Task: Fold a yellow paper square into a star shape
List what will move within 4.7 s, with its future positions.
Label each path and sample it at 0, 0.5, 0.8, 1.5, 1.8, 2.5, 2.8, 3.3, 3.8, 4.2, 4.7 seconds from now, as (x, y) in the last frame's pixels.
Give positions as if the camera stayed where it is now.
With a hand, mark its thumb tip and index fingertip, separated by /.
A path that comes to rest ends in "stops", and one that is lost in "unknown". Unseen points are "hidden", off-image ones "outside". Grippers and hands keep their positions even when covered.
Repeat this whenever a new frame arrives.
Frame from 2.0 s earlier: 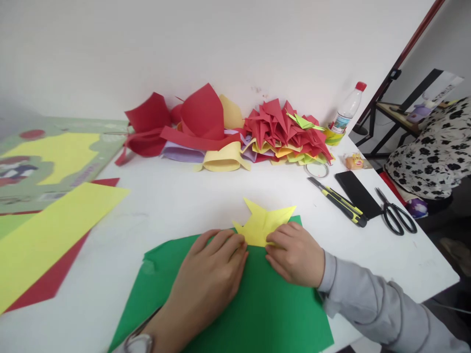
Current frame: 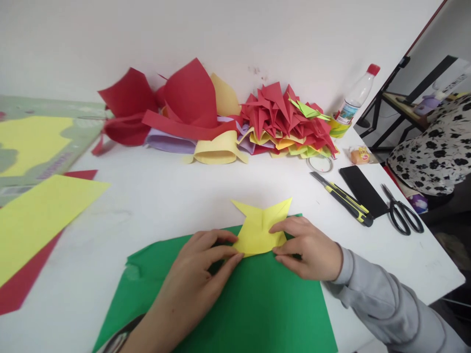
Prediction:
left hand: (237, 250)/(239, 259) (234, 248)/(234, 259) (234, 250)/(233, 261) (234, 250)/(233, 262) (234, 249)/(231, 261) (232, 251)/(231, 263) (232, 252)/(230, 265) (232, 250)/(230, 265) (233, 250)/(231, 264) (231, 251)/(227, 263) (219, 253)/(232, 242)
right hand: (276, 258)/(274, 259) (275, 263)/(277, 270) (273, 245)/(272, 250) (273, 254)/(273, 257) (272, 254)/(271, 257) (269, 256)/(264, 262) (269, 255)/(263, 260) (272, 252)/(256, 263) (272, 254)/(257, 262) stops

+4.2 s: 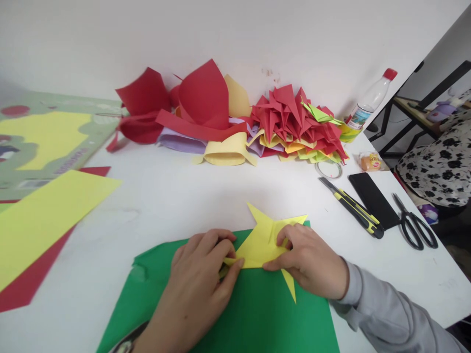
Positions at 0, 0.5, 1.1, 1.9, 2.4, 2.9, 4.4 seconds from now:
left hand: (237, 256)/(232, 268) (225, 258)/(238, 246) (274, 322)/(262, 276) (260, 303)/(242, 268) (269, 314)/(269, 265) (268, 320)/(267, 267) (268, 316)/(267, 265)
right hand: (281, 261)/(263, 271) (281, 261)/(260, 270) (277, 264)/(263, 269) (278, 262)/(262, 268) (290, 255)/(269, 264) (284, 258)/(264, 263) (278, 253)/(262, 257)

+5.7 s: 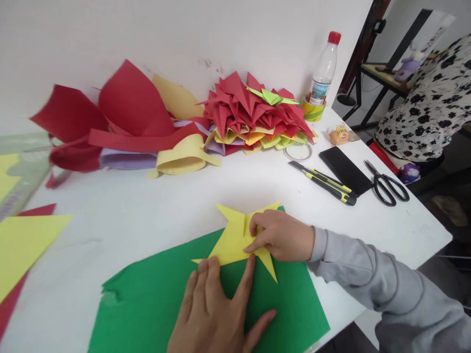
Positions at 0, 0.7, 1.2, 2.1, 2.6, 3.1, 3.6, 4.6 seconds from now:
left hand: (258, 300)/(250, 259) (225, 273)/(228, 266) (212, 267)/(235, 250) (208, 270)/(229, 256) (208, 269)/(227, 257) (210, 270)/(228, 257) (231, 286)/(247, 268) (216, 263)/(222, 261)
right hand: (258, 244)/(243, 252) (257, 252)/(246, 250) (247, 250)/(255, 253) (245, 261)/(259, 263) (246, 260)/(252, 261) (246, 260)/(260, 264) (243, 260)/(253, 266) (251, 254)/(261, 258)

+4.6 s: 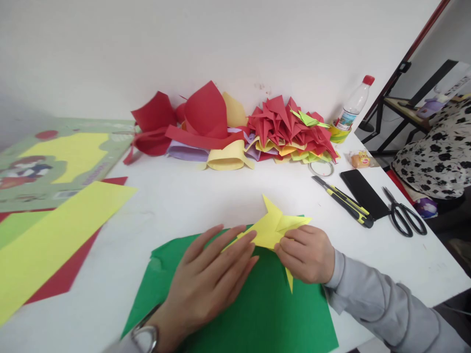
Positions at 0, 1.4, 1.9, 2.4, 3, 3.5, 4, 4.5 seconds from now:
yellow folded paper star: (272, 230) (261, 227) (260, 227) (260, 227) (259, 226) (260, 227) stops
left hand: (247, 252)/(254, 252) (261, 276)/(271, 275) (267, 273)/(273, 263) (267, 274)/(272, 265) (263, 263)/(274, 254) (267, 264)/(270, 267) (269, 270)/(277, 261) (268, 273)/(279, 267)
right hand: (275, 252)/(281, 258) (282, 229)/(277, 230) (278, 226)/(277, 229) (280, 225)/(276, 229) (279, 230)/(275, 232) (279, 234)/(276, 235) stops

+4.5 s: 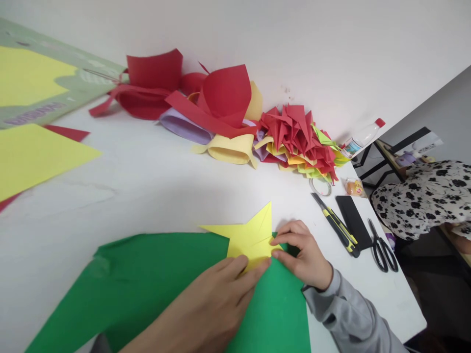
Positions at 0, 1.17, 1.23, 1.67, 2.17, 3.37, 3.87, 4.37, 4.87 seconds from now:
yellow folded paper star: (251, 240) (249, 240) (249, 240) (249, 241) (247, 248) (251, 254) (254, 255) (252, 260) (251, 259)
left hand: (249, 296)/(263, 289) (247, 297)/(264, 288) (247, 296)/(265, 288) (247, 295)/(265, 289) (227, 281)/(240, 290) (242, 315)/(248, 309) (229, 285)/(246, 293) (236, 297)/(246, 302) (243, 298)/(250, 305)
right hand: (272, 251)/(268, 248) (272, 251)/(267, 254) (272, 252)/(267, 253) (272, 249)/(267, 252) (272, 251)/(267, 250) (267, 283)/(256, 293) (275, 295)/(265, 303) (263, 294)/(262, 285) (253, 295)/(254, 290)

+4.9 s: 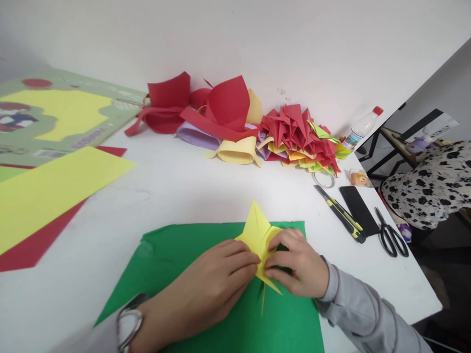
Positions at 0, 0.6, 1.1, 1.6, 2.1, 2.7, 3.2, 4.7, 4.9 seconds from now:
yellow folded paper star: (260, 243) (257, 244) (258, 244) (259, 246) (258, 250) (256, 249) (254, 248) (250, 249) (250, 248)
left hand: (254, 272)/(261, 280) (260, 278)/(261, 290) (261, 290)/(263, 296) (241, 271)/(261, 269) (252, 274)/(256, 281) (249, 277)/(252, 287) unknown
right hand: (264, 272)/(265, 269) (267, 260)/(264, 259) (279, 230)/(277, 225) (267, 283)/(264, 275) (272, 278)/(262, 271) (267, 265)/(268, 269) (266, 255)/(271, 259) (259, 250)/(267, 251) (259, 250)/(267, 251)

